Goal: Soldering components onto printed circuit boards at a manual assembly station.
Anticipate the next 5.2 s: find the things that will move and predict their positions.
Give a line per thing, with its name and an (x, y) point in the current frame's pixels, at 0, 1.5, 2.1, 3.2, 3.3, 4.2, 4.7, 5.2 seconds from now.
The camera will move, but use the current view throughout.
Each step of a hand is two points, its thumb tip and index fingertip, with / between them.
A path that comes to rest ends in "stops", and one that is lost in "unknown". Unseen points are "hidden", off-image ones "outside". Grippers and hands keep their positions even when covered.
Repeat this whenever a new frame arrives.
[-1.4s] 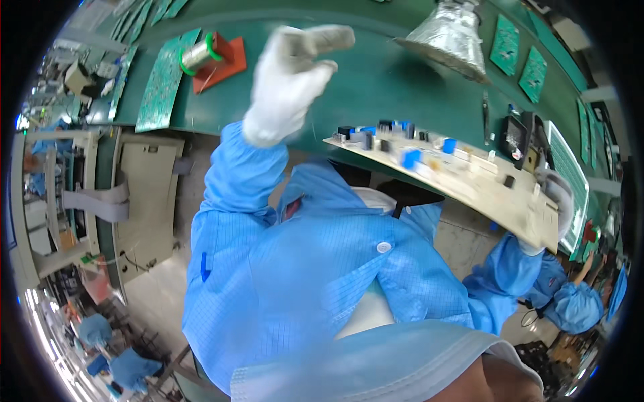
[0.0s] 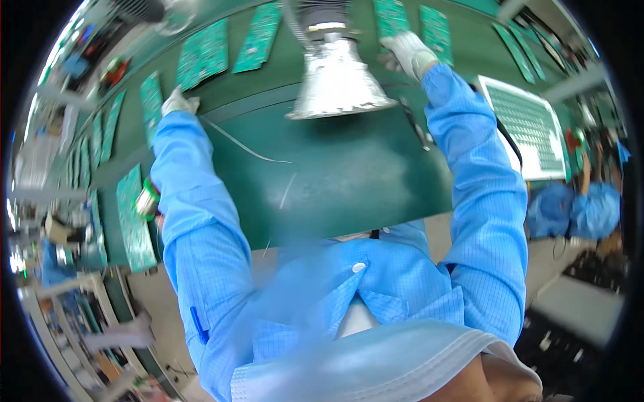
green circuit board panel: (390, 18) (326, 166) (338, 187) (324, 181) (326, 180) (328, 185) (331, 192) (331, 192)
black soldering iron: (481, 100) (481, 100) (481, 100) (481, 100) (481, 100) hidden hidden (500, 155)
rotary encoder with blue shaft: hidden hidden (414, 168) (351, 170) (351, 172) (372, 184) (379, 198) (381, 200)
rotary encoder with blue shaft: hidden hidden (426, 178) (364, 145) (363, 147) hidden hidden (373, 159)
thin silver solder wire: (241, 147) (235, 158) hidden (355, 146) (353, 148) hidden hidden hidden
left hand: (190, 99)/(174, 96) (246, 180)/(246, 170) (371, 212)/(343, 186) (359, 176)/(346, 162) (359, 178)/(345, 166) (369, 189)/(370, 180) (383, 204)/(377, 188) (343, 139)/(344, 132)
right hand: (384, 48)/(382, 50) (514, 133)/(516, 133) (443, 163)/(422, 167) (369, 148)/(366, 140) (366, 148)/(365, 139) (404, 136)/(409, 124) unknown

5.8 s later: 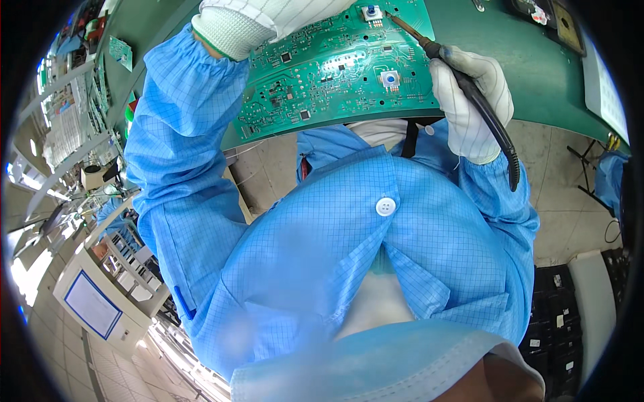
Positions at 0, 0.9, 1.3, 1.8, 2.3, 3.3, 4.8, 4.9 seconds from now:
black soldering iron: (460, 76) (457, 74) (456, 73) (456, 73) (460, 74) (382, 87) (372, 94) (372, 95)
thin silver solder wire: (241, 152) (245, 149) (248, 148) (285, 104) (306, 73) (357, 12) (310, 63) (306, 63)
left hand: outside outside outside (356, 10)/(371, 2) (330, 2)/outside (333, 15)/(324, 8) outside outside
right hand: (429, 69)/(444, 54) (428, 68)/(441, 49) (428, 67)/(441, 51) (427, 68)/(442, 49) (437, 71)/(454, 57) (377, 63)/(373, 50) (378, 68)/(366, 59) (380, 71)/(370, 62)

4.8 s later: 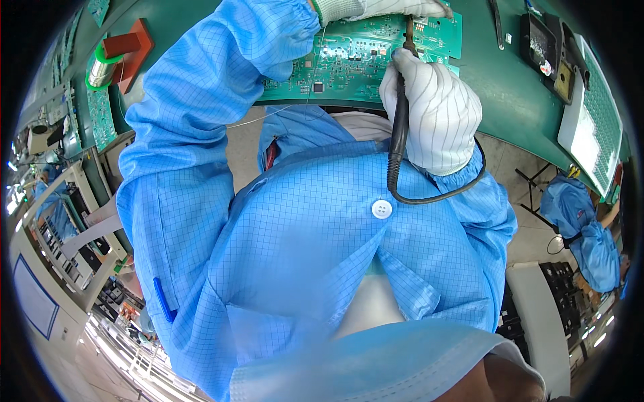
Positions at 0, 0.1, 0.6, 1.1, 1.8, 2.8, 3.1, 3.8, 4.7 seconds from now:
black soldering iron: (404, 88) (408, 89) (496, 81) (492, 79) (476, 81) (470, 94) (467, 95) (460, 97) (450, 96)
thin silver solder wire: (322, 42) (319, 41) (348, 28) (382, 16) (381, 25) (380, 31) (381, 31) (377, 29) (373, 31)
left hand: (432, 11)/outside (428, 9)/outside (372, 7)/outside (367, 14)/(355, 7) (359, 17)/(352, 8) (352, 25)/(351, 19) (354, 27)/(354, 18) stops
right hand: (400, 67)/(401, 55) (404, 70)/(406, 59) (475, 72)/(488, 64) (475, 74)/(486, 62) (464, 92)/(462, 75) (456, 106)/(461, 91) (452, 108)/(451, 89) (446, 108)/(443, 92) (441, 110)/(433, 89)

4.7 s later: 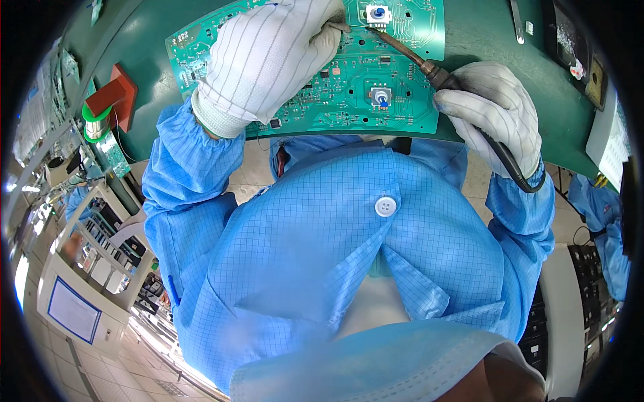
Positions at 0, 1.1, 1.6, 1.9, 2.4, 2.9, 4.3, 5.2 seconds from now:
green circuit board panel: (307, 62) (307, 62) (305, 67) (297, 19) (301, 13) stops
black soldering iron: (458, 94) (466, 99) (479, 105) (510, 90) (460, 115) (452, 114) (448, 112) (457, 111)
thin silver solder wire: (355, 27) (362, 27) (362, 26) (254, 118) (370, 9) (244, 125) (263, 115) (274, 134)
left hand: (328, 32)/(326, 20) (328, 35)/(324, 23) (324, 26)/(319, 17) outside (327, 8)/outside outside (360, 26)/(330, 5) (361, 22)/(347, 2)
right hand: (450, 109)/(435, 92) (454, 113)/(445, 99) (461, 112)/(465, 100) (489, 90)/(500, 77) (437, 111)/(457, 103) (430, 103)/(442, 96) (423, 100)/(439, 92) (435, 96)/(449, 89)

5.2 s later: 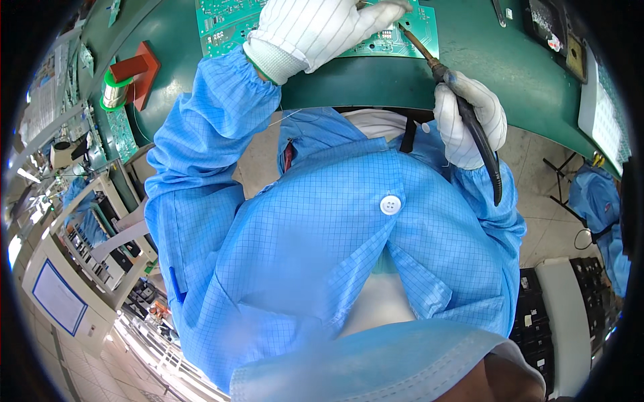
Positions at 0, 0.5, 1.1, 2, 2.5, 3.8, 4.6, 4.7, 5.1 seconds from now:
black soldering iron: (457, 95) (406, 105) (399, 93) (397, 94) (386, 98) (483, 72) (478, 79) (479, 81) (475, 85)
thin silver solder wire: (287, 117) (365, 20) (371, 18) (377, 20) (293, 109) (365, 34) (368, 34) stops
left hand: (371, 20)/(360, 3) (341, 15)/(327, 15) (350, 16)/(339, 13) (356, 20)/(352, 14) (383, 7)/(394, 7) (343, 37)/(331, 39) (338, 32)/(331, 28) stops
right hand: (437, 85)/(449, 75) (393, 83)/(391, 75) (391, 74)/(386, 64) (382, 72)/(383, 61) (375, 76)/(379, 67) (464, 67)/(472, 55) (466, 91)/(464, 75) (467, 94)/(463, 77) (461, 97)/(458, 81)

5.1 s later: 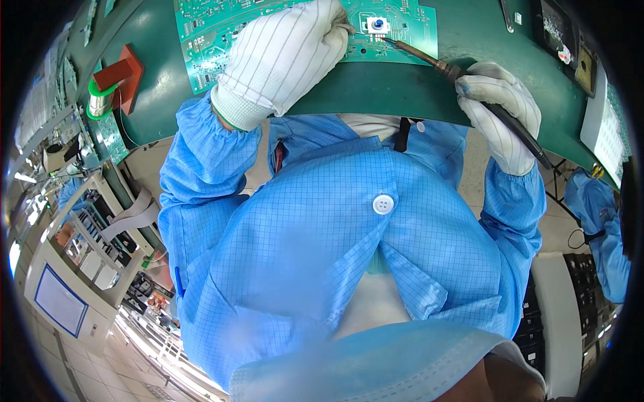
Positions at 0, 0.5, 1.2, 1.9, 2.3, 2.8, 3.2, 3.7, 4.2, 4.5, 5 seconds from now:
black soldering iron: (477, 90) (473, 96) (465, 101) (460, 101) (456, 102) (455, 102) (460, 107) (459, 108) (472, 108) (582, 93) (477, 127)
thin silver solder wire: (365, 34) (362, 38) (362, 38) (362, 38) (361, 38) (361, 38) (364, 41) (370, 39) (371, 38) (127, 135) (132, 136)
left hand: (333, 29)/(325, 25) (329, 33)/(334, 21) (334, 42)/(328, 37) (335, 41)/(330, 38) (335, 44)/(329, 38) (335, 46)/(330, 38) (336, 46)/(332, 36) (336, 45)/(335, 42) (334, 43)/(334, 42) (368, 37)/(376, 20) (370, 34)/(374, 23)
right hand: (461, 102)/(459, 86) (458, 109)/(456, 92) (450, 114)/(448, 97) (447, 114)/(442, 98) (443, 116)/(438, 98) (444, 117)/(435, 98) (446, 120)/(438, 103) (448, 116)/(444, 104) (459, 119)/(463, 103) (560, 87)/(564, 74) (472, 122)/(477, 115)

